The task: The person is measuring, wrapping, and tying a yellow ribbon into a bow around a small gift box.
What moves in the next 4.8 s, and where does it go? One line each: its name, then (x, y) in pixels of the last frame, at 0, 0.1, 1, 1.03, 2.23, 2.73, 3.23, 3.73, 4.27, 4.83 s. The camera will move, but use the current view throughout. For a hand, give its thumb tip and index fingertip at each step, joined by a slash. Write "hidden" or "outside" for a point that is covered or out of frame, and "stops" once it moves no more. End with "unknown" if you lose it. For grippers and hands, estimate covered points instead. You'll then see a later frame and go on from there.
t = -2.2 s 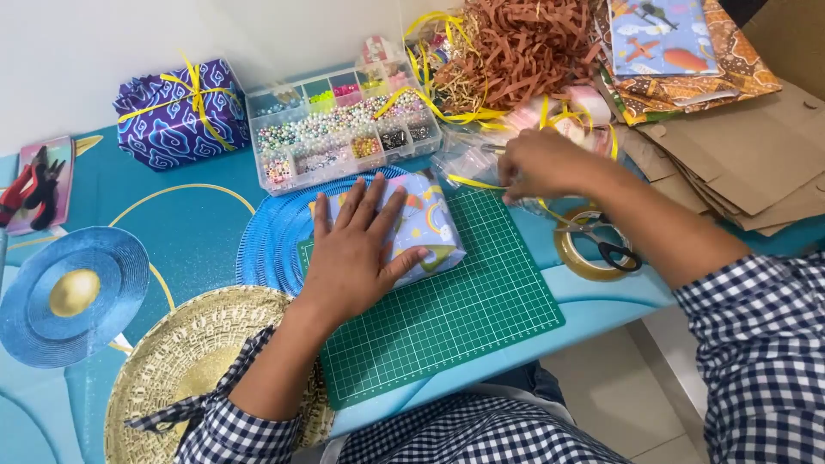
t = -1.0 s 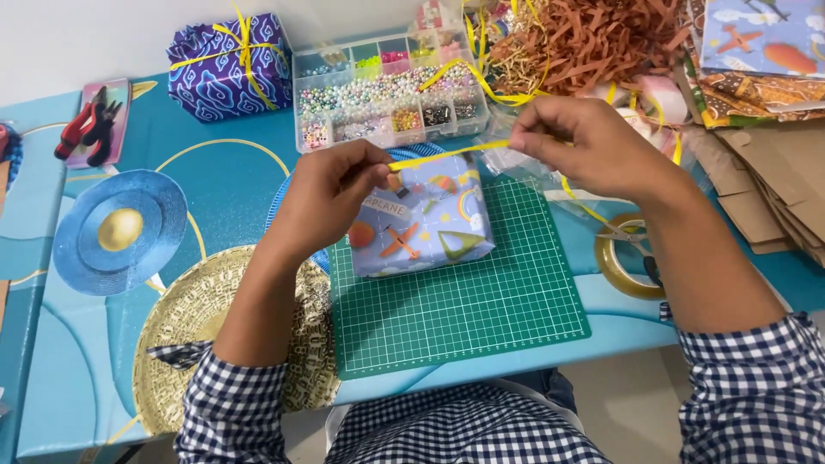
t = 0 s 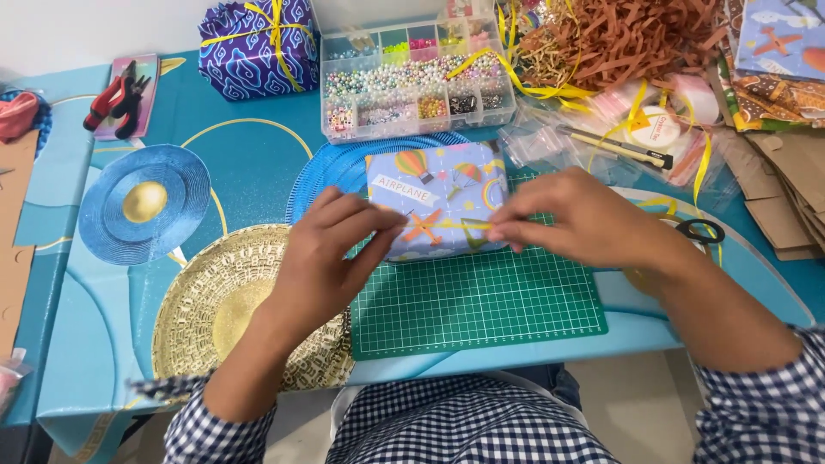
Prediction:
long yellow ribbon: (474, 227) (491, 237) (553, 234) (559, 232) (529, 235) (422, 263) (435, 287) (473, 357) (486, 317) (591, 189)
roll of clear yellowish tape: (657, 258) (657, 258) (657, 258) (657, 258) (666, 259) outside (692, 192) (680, 197) stops
black-handled scissors: (690, 231) (690, 231) (690, 231) (690, 231) hidden outside (711, 196) (718, 206) stops
left hand: (397, 228)/(405, 227) (375, 246)/(379, 238) (320, 290)/(337, 277) (322, 291)/(338, 280) (341, 289)/(356, 277) (164, 316)/(178, 295) unknown
right hand: (495, 233)/(491, 241) (525, 249)/(508, 239) (598, 224)/(590, 216) (607, 219)/(598, 210) (634, 298)/(650, 217) outside (660, 224)/(707, 148) (644, 252)/(705, 146) (539, 300)/(525, 328) (731, 160)/(740, 158)

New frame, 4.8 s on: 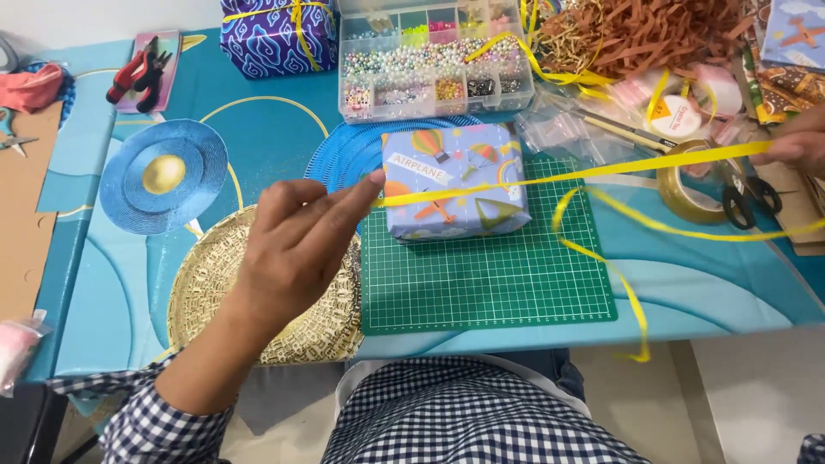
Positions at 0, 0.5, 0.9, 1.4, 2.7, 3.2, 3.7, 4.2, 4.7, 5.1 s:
gift box in light blue airplane paper: (454, 180) (454, 180) (454, 180) (454, 180) (448, 177) (434, 223) (477, 224) stops
long yellow ribbon: (606, 171) (604, 194) (578, 208) (567, 236) (549, 253) (570, 301) (570, 252) (571, 220) (554, 220) (532, 198)
left hand: (357, 213)/(371, 182) (361, 213)/(368, 201) (373, 225)/(369, 223) (370, 264)/(364, 275) (355, 245)/(348, 260) (353, 239)/(331, 258) (345, 215)/(327, 241) (338, 183)/(324, 212) (428, 185)/(415, 202) (448, 177)/(454, 220)
right hand: (751, 152)/(760, 150) (695, 208)/(706, 166) (669, 192)/(669, 219) (631, 226)/(631, 241) (504, 221)/(483, 115) (491, 294)/(488, 164) (587, 268)/(587, 274) (590, 219)/(589, 247) (573, 179)/(573, 216) (548, 130)/(540, 169)

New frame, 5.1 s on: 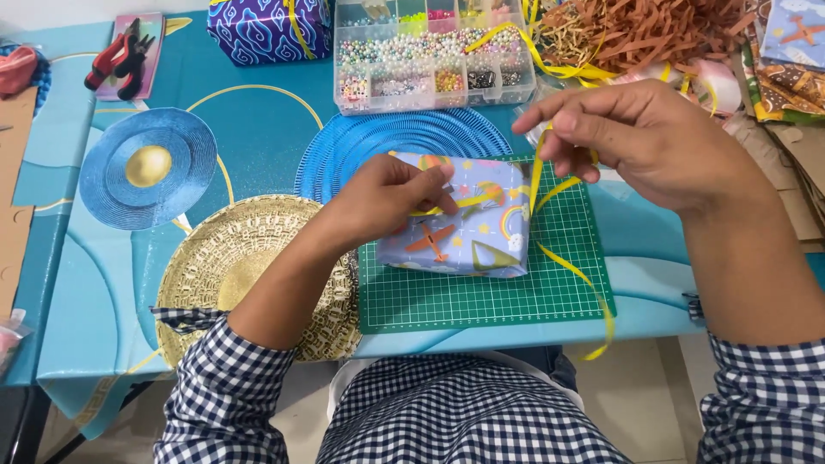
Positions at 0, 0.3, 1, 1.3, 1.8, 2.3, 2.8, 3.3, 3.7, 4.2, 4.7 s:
long yellow ribbon: (538, 193) (533, 190) (520, 193) (518, 183) (510, 176) (512, 176) (588, 264) (508, 197) (543, 197) (547, 202) (543, 230)
left hand: (452, 170)/(456, 214) (445, 212)/(456, 197) (471, 200)/(469, 191) (492, 195)/(491, 198) (494, 183)/(490, 182) (499, 188)/(491, 188) (500, 197)/(499, 203) (505, 204)/(508, 195) (479, 172)/(478, 146) (441, 143)/(431, 115) (373, 138)/(374, 129)
right hand: (557, 124)/(547, 164) (553, 134)/(536, 163) (506, 180)/(500, 201) (522, 196)/(517, 203) (504, 219)/(531, 230) (502, 212)/(511, 232) (493, 193)/(514, 219) (518, 194)/(516, 226) (547, 195)/(547, 216) (525, 201)/(542, 220) (503, 200)/(518, 213)

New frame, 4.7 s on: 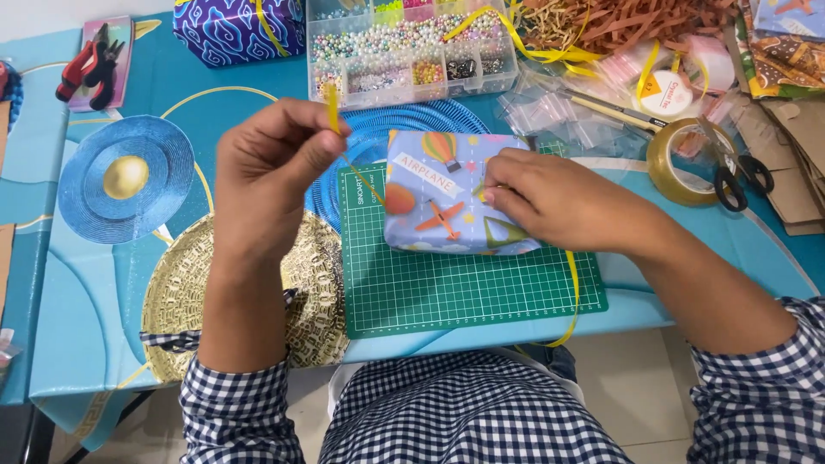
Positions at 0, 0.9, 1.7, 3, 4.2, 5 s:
gift box in light blue airplane paper: (460, 193) (460, 193) (460, 193) (460, 193) (460, 193) (411, 205)
long yellow ribbon: (528, 226) (506, 131) (400, 232) (426, 170) (432, 150) (436, 160)
left hand: (341, 141)/(341, 130) (485, 148)/(490, 151) (482, 179)/(495, 154) (467, 139)/(470, 130) (423, 108)/(427, 127) (436, 114)/(430, 141)
right hand: (488, 195)/(505, 207) (472, 190)/(502, 214) (284, 137)/(313, 167) (502, 158)/(501, 160) (487, 209)/(488, 210) (439, 222)/(447, 227)

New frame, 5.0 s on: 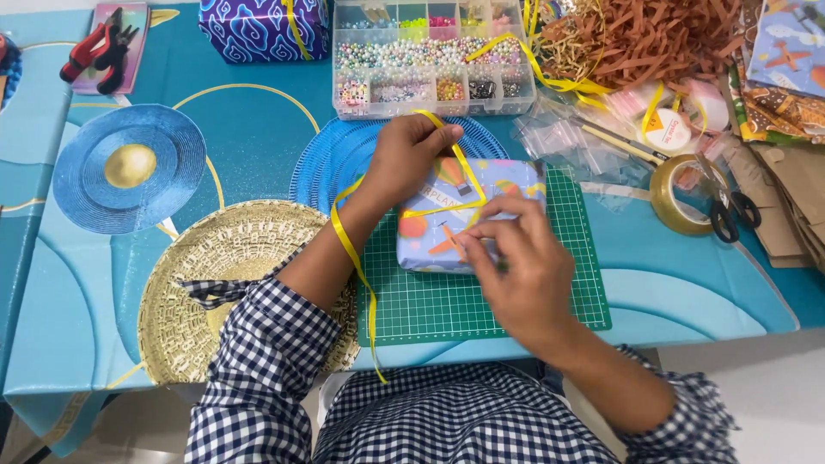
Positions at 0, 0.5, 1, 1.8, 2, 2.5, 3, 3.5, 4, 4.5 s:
gift box in light blue airplane paper: (470, 215) (478, 226) (465, 232) (465, 234) (466, 234) (468, 241) stops
long yellow ribbon: (462, 174) (468, 192) (459, 215) (460, 217) (462, 219) (465, 228) (469, 229) (467, 236) stops
left hand: (460, 130)/(450, 155) (448, 137)/(440, 161) (399, 178)/(403, 198) (416, 201)/(409, 201) (419, 195)/(410, 191) (422, 200)/(417, 193) (415, 199)/(420, 189) (414, 214)/(432, 197) (363, 212)/(414, 194) (430, 195)/(442, 179)
right hand: (467, 234)/(475, 240) (463, 262)/(472, 266) (501, 268)/(496, 270) (503, 278)/(502, 271) (506, 281)/(505, 276) (512, 286)/(515, 292) stops

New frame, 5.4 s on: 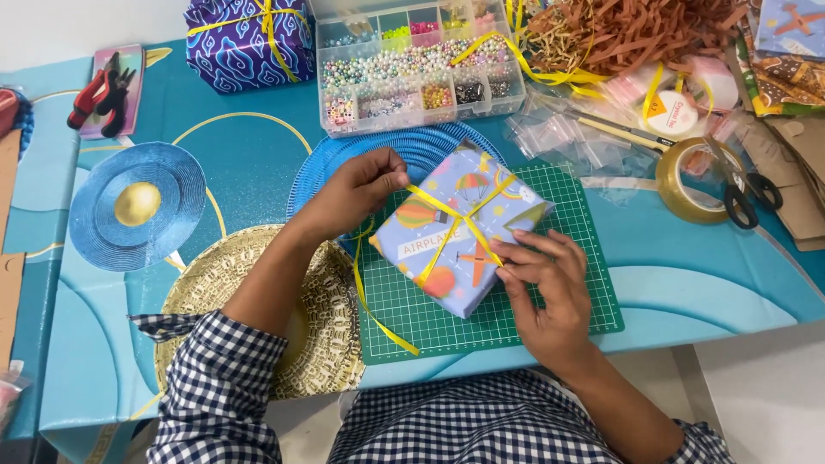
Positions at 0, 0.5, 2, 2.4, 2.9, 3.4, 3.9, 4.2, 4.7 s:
gift box in light blue airplane paper: (460, 228) (456, 233) (460, 241) (462, 246) (469, 216) (441, 202) (417, 207) (404, 203) (416, 208)
long yellow ribbon: (455, 215) (455, 221) (463, 236) (472, 241) (496, 206) (458, 183) (436, 172) (421, 170) (422, 180)
left hand: (407, 175)/(403, 186) (408, 178)/(404, 188) (414, 219)/(419, 209) (409, 207)/(413, 212) (405, 184)/(412, 181) (439, 198)/(442, 189) (443, 206)/(446, 196) (454, 217)/(444, 207) (469, 224)/(448, 199)
right hand: (502, 268)/(505, 274) (503, 274)/(510, 278) (503, 283)/(506, 276) (512, 284)/(511, 283) (525, 263)/(531, 269) (507, 231)/(513, 236) (487, 204)/(491, 209) (474, 195)/(481, 202) (471, 206)/(476, 211)

